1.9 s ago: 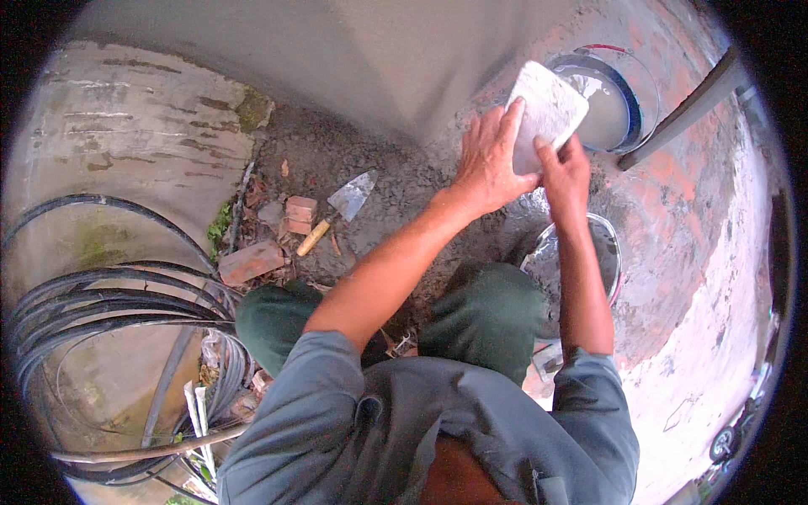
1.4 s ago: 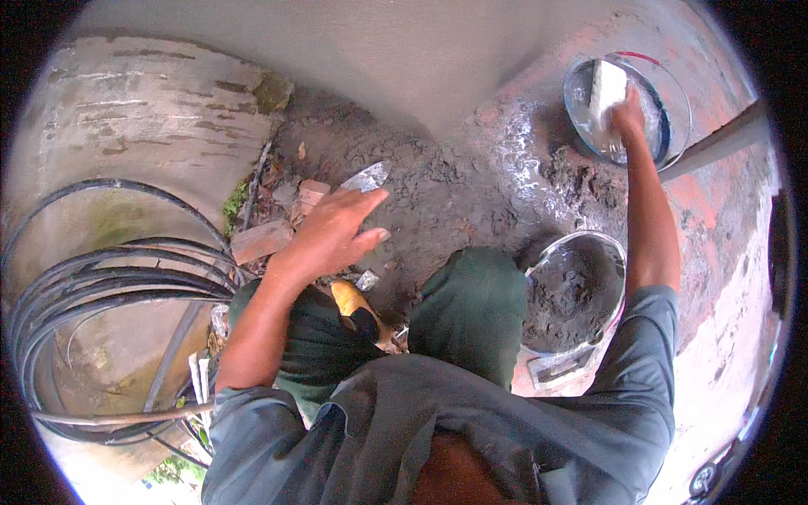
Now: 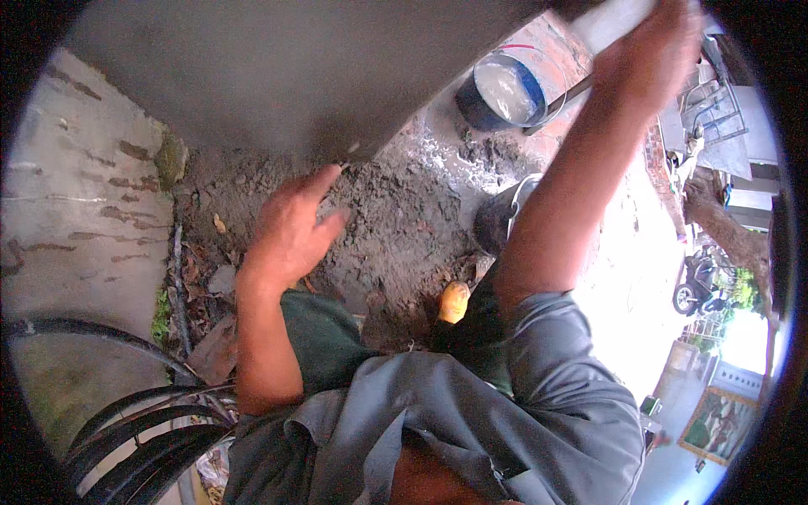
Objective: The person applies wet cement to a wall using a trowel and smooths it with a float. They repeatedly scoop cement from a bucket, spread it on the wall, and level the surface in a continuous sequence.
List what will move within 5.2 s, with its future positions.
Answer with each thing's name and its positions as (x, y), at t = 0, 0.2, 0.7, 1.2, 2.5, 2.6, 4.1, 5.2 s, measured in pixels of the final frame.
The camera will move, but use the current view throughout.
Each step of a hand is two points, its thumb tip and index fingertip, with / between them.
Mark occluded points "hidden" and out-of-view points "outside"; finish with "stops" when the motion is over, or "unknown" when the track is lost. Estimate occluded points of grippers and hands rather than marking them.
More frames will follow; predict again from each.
white foam float: (614, 21) (416, 133) (489, 70) hidden (384, 100) (377, 97) (189, 101) (200, 127)
left hand: (338, 215)/(331, 168) (330, 214)/(323, 170) (337, 205)/(327, 168) (343, 200)/(330, 166) (425, 113)/(340, 103) (414, 113)/(332, 104) (167, 89)/(176, 92) (216, 125)/(181, 129)
right hand: outside (429, 111)/(431, 101) (470, 88)/(496, 69) unknown

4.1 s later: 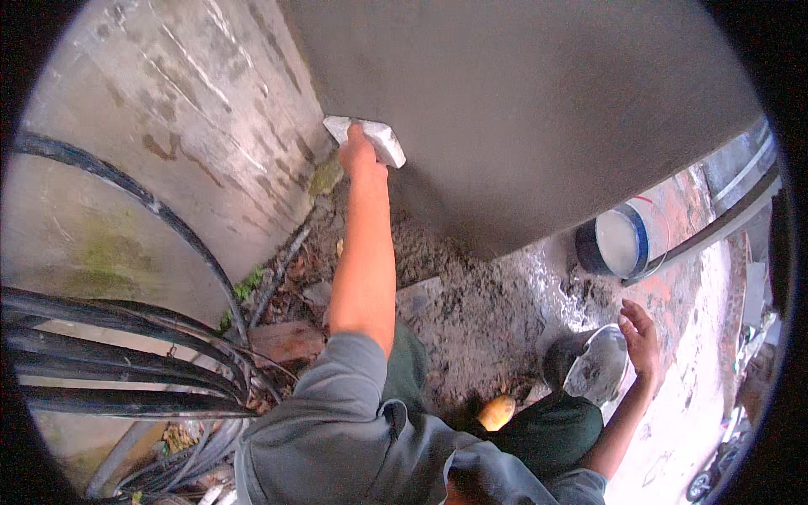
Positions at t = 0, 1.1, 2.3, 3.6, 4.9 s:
white foam float: (366, 139) (363, 163) (347, 203) (398, 234) (391, 241)
steel trowel with wooden handle: (407, 303) (407, 303) (407, 303) (496, 331) (419, 242)
left hand: (354, 119)/(357, 124) (378, 170)/(347, 154) (337, 199)/(343, 194) (386, 227)/(395, 224) (368, 242)/(386, 232)
right hand: (620, 320)/(623, 303) (628, 374)/(634, 362) (465, 353)/(472, 352) (497, 353)/(507, 346) (428, 283)/(432, 266)

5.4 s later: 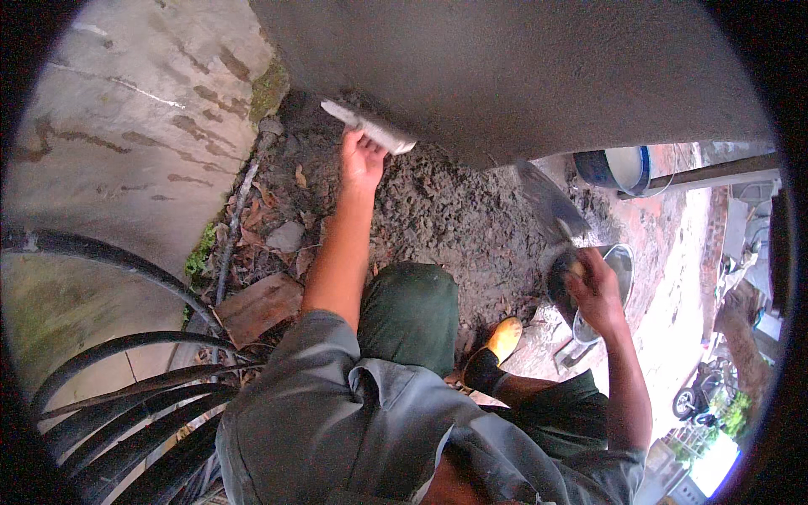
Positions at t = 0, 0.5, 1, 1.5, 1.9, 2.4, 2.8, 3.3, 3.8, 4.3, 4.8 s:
white foam float: (369, 126) (355, 82) (356, 108) (339, 91) (331, 87) (339, 89) (396, 98) (415, 133) (443, 30) (306, 124) (313, 131)
steel trowel with wooden handle: (559, 221) (608, 276) (604, 285) (608, 287) (608, 291) (609, 290) (608, 288) (605, 293) (590, 280) (472, 199) (454, 226)
left hand: (354, 128)/(358, 118) (357, 94)/(333, 79) (346, 106)/(349, 103) (340, 79)/(332, 81) (337, 80)/(321, 80) (344, 83)/(333, 86) (389, 95)/(375, 97) (410, 122)/(414, 123) (436, 10)/outside (308, 128)/(280, 113) (306, 137)/(300, 115)
right hand: (571, 279)/(575, 259) (608, 321)/(610, 306) (608, 326)/(611, 313) (610, 328)/(613, 316) (612, 332)/(615, 320) (611, 328)/(615, 319) (612, 332)/(613, 320) (608, 340)/(610, 327) (596, 323)/(600, 310) (481, 228)/(484, 217) (454, 243)/(454, 240)

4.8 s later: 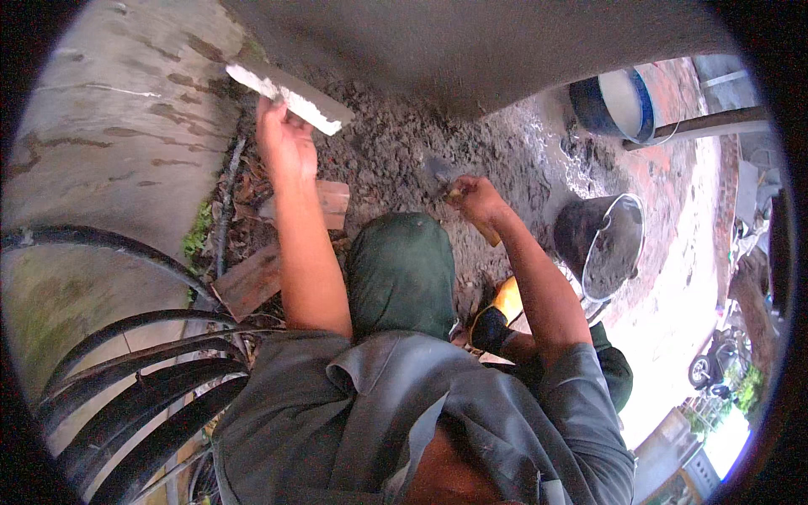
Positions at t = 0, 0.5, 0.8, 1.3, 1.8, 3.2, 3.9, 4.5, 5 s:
white foam float: (288, 97) (320, 131) (334, 119) (292, 74) (280, 26) (290, 1) (327, 25) (369, 60) (330, 106)
steel trowel with wooden handle: (448, 179) (438, 138) (367, 97) (535, 105) (586, 230) (588, 222) (588, 227) (584, 231) (505, 179)
left hand: (280, 103)/(275, 84) (299, 143)/(308, 122) (305, 133)/(323, 110) (266, 91)/(277, 66) (274, 28)/(273, 27) (295, 5)/(254, 9) (330, 29)/(293, 31) (363, 54)/(353, 55) (318, 103)/(325, 98)
right hand: (451, 199)/(451, 196) (451, 172)/(450, 159) (401, 141)/(397, 123) (564, 192)/(569, 162) (595, 281)/(599, 263) (602, 278)/(603, 256) (603, 280)/(606, 264) (603, 290)/(603, 269) (527, 217)/(527, 203)

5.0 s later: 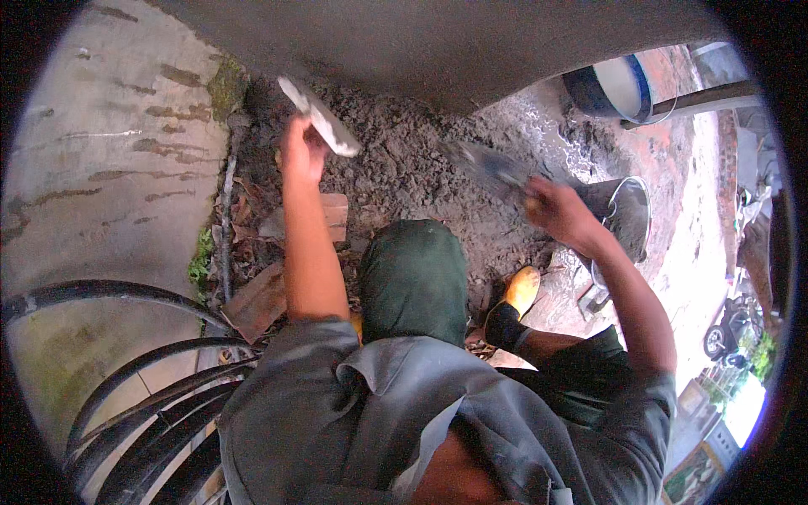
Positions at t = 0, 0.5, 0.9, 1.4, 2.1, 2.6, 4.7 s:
white foam float: (318, 116) (373, 160) (343, 139) (298, 104) (278, 16) hidden hidden
steel trowel with wooden handle: (505, 174) (417, 174) (423, 146) (318, 74) (536, 155) (535, 161) (529, 163)
left hand: (305, 115)/(312, 108) (365, 157)/(371, 156) (323, 152)/(333, 128) (262, 133)/(278, 103) (258, 25)/(256, 13) unknown
right hand: (531, 212)/(530, 196) (426, 199)/(427, 188) (432, 182)/(434, 172) (391, 130)/(370, 101) (561, 213)/(566, 195) (560, 214)/(568, 199) (558, 214)/(555, 192)

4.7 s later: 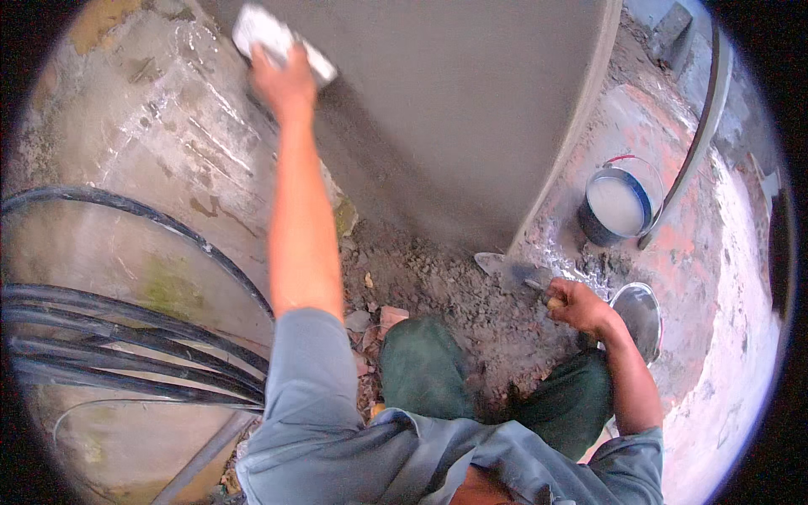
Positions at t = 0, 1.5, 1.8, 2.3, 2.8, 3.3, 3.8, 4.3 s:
white foam float: (284, 47) (344, 132) (390, 133) (414, 201) (392, 110) (462, 224) (455, 187) (466, 249)
steel trowel with wooden handle: (528, 279) (540, 290) (538, 293) (545, 302) (554, 304) (561, 316) (560, 320) (561, 325)
left hand: (303, 42)/(260, 41) (352, 127)/(319, 131) (399, 134)/(357, 132) (408, 193)/(407, 197) (404, 104)/(358, 96) (454, 218)/(457, 217) (462, 183)/(429, 173) (459, 243)/(460, 244)
right hand: (551, 314)/(550, 299) (560, 317)/(561, 306) (562, 321)/(560, 308) (570, 329)/(568, 314) (575, 329)/(573, 314) (586, 340)/(585, 327) (589, 346)/(584, 331) (592, 346)/(588, 333)

